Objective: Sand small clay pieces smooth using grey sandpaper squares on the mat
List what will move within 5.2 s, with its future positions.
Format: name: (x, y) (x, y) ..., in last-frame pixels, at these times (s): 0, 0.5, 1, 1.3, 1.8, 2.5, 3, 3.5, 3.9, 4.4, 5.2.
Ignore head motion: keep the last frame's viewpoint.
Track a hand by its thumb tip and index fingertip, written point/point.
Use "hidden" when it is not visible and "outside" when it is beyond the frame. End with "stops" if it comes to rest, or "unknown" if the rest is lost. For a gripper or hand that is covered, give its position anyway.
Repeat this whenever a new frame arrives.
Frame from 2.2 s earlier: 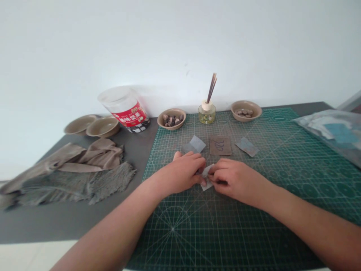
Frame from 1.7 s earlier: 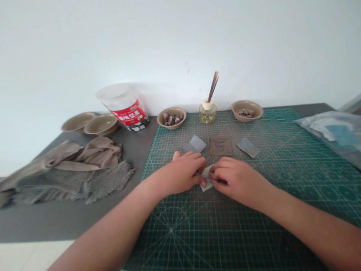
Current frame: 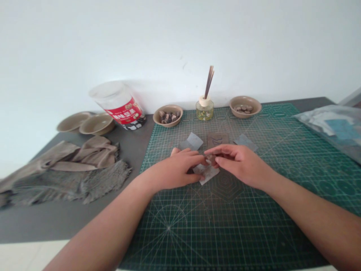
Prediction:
small brown clay piece: (212, 160) (209, 166) (207, 167) (207, 169) (212, 166) (206, 173) (205, 175) (211, 168) (205, 168) (210, 168) (209, 165)
right hand: (216, 162)/(204, 157) (213, 172)/(211, 174) (212, 175)/(213, 179) (210, 176)/(211, 180) (211, 172)/(213, 176) (213, 177)/(213, 180) (209, 180)/(209, 184) (210, 174)/(212, 178) (207, 174)/(209, 177) (209, 176)/(210, 181) (211, 170)/(211, 172)

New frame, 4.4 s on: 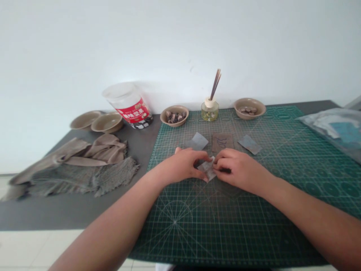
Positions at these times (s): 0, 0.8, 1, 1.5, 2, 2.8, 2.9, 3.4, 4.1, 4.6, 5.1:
light grey sandpaper square: (208, 170) (208, 170) (208, 168) (200, 162) (199, 161) (160, 158) (164, 158) (170, 154) hidden hidden hidden
small brown clay piece: (214, 166) (214, 163) (222, 156) (223, 164) (223, 163) (224, 165) (223, 165) (222, 165) (198, 130) (192, 127) (192, 129)
left hand: (210, 181)/(210, 164) (209, 180)/(211, 163) (208, 178)/(216, 157) (205, 165)/(204, 164) (199, 163)/(208, 164) (170, 162)/(170, 153) (173, 161)/(173, 152) (182, 157)/(184, 144) (202, 132)/(200, 130) (196, 131)/(194, 125) (197, 134)/(192, 127)
right hand: (214, 174)/(215, 178) (216, 168)/(215, 170) (222, 161)/(217, 153) (225, 166)/(224, 166) (226, 169)/(218, 167) (227, 170)/(218, 168) (227, 171)/(217, 167) (224, 171)/(219, 169) (222, 105)/(229, 99) (204, 86)/(206, 90) (209, 88)/(209, 89)

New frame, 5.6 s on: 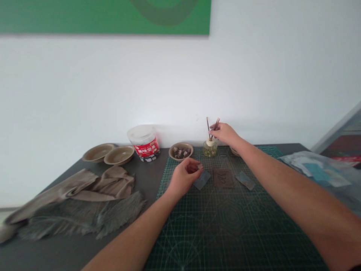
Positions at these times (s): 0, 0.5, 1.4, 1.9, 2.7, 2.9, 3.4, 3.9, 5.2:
bunch of wooden reed sticks: (214, 129) (216, 129) (216, 129) (232, 126) (229, 153) (229, 154) (231, 151) (230, 131) (224, 124)
right hand: (210, 133)/(209, 130) (212, 128)/(212, 130) (213, 129)/(213, 129) (229, 122)/(231, 123) (227, 152)/(226, 152) (226, 152)/(226, 152) (231, 147)/(231, 147) (229, 127)/(230, 128) (222, 121)/(223, 122)

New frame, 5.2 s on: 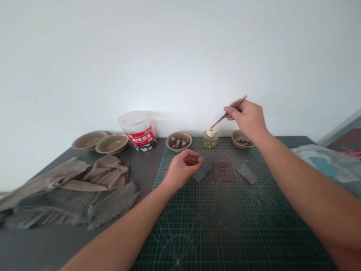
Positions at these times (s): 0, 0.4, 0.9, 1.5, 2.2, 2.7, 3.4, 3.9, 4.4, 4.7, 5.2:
small brown clay piece: (201, 160) (201, 160) (201, 159) (202, 159) (236, 134) (238, 135) hidden hidden hidden hidden hidden
bunch of wooden reed sticks: (228, 112) (229, 115) (216, 120) (221, 121) stops
small brown clay piece: hidden hidden hidden hidden hidden hidden hidden hidden (174, 141) (184, 138) (212, 168)
left hand: (204, 166)/(200, 158) (204, 166)/(200, 159) (204, 166)/(200, 159) (204, 167)/(199, 160) (206, 167)/(203, 162) (205, 166)/(202, 163) (203, 165)/(202, 163) (207, 180)/(203, 183) (207, 182)/(204, 182) (198, 164)/(198, 161) (215, 175)/(212, 170)
right hand: (226, 108)/(227, 110) (226, 112)/(228, 114) (211, 119)/(215, 121) (200, 166)/(202, 156) (235, 140)/(236, 137) (236, 138)/(239, 138) (237, 137)/(242, 134) (184, 141)/(182, 141) (171, 142)/(174, 140) (183, 138)/(184, 138) (214, 168)/(215, 173)

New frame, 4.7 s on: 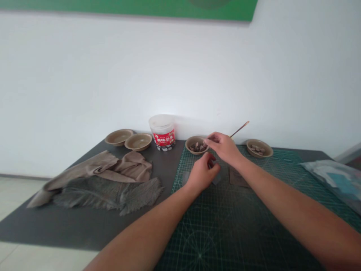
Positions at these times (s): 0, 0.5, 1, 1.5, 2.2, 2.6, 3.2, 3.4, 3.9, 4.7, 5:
small brown clay piece: (205, 142) (232, 171) (235, 168) (230, 173) (228, 175) (231, 173) (227, 173) (227, 173) (229, 172) stops
folded grey sandpaper square: (264, 180) (264, 180) (264, 180) (266, 175) (237, 174) (244, 178) (235, 171) (233, 172) (236, 171) (238, 174) (238, 173)
left hand: (218, 166)/(217, 163) (234, 178)/(230, 173) (241, 172)/(235, 169) (234, 179)/(228, 175) (231, 180)/(231, 175) (234, 177)/(230, 175) (231, 177)/(227, 176) (231, 176)/(227, 177) (233, 174)/(227, 177) (234, 177)/(228, 179) (233, 177)/(227, 179)
right hand: (205, 141)/(205, 142) (235, 170)/(234, 176) (262, 171)/(259, 165) (261, 174)/(261, 165) (236, 172)/(235, 169) (237, 180)/(242, 175) (238, 178)/(230, 169) (238, 181)/(228, 168) (239, 179)/(229, 166) (241, 181)/(232, 166) (241, 182)/(231, 167)

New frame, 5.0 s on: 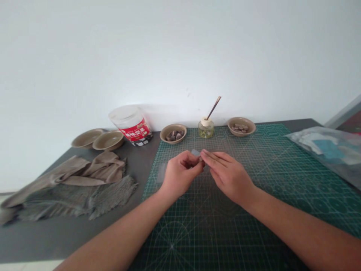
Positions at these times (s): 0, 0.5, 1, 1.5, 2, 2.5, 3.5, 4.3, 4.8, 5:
left hand: (205, 164)/(198, 167) (204, 163)/(198, 165) (203, 165)/(197, 168) (202, 162)/(193, 165) (204, 163)/(194, 166) (202, 161)/(194, 160) (203, 162)/(200, 165) (203, 162)/(202, 166) (204, 162)/(202, 165) (205, 162)/(201, 162)
right hand: (210, 168)/(197, 154) (213, 163)/(201, 151) (212, 168)/(197, 154) (212, 165)/(201, 154) (211, 169)/(198, 155) (213, 163)/(202, 152) (210, 168)/(197, 156) (211, 168)/(197, 157) (212, 167)/(199, 156) (216, 161)/(205, 151)

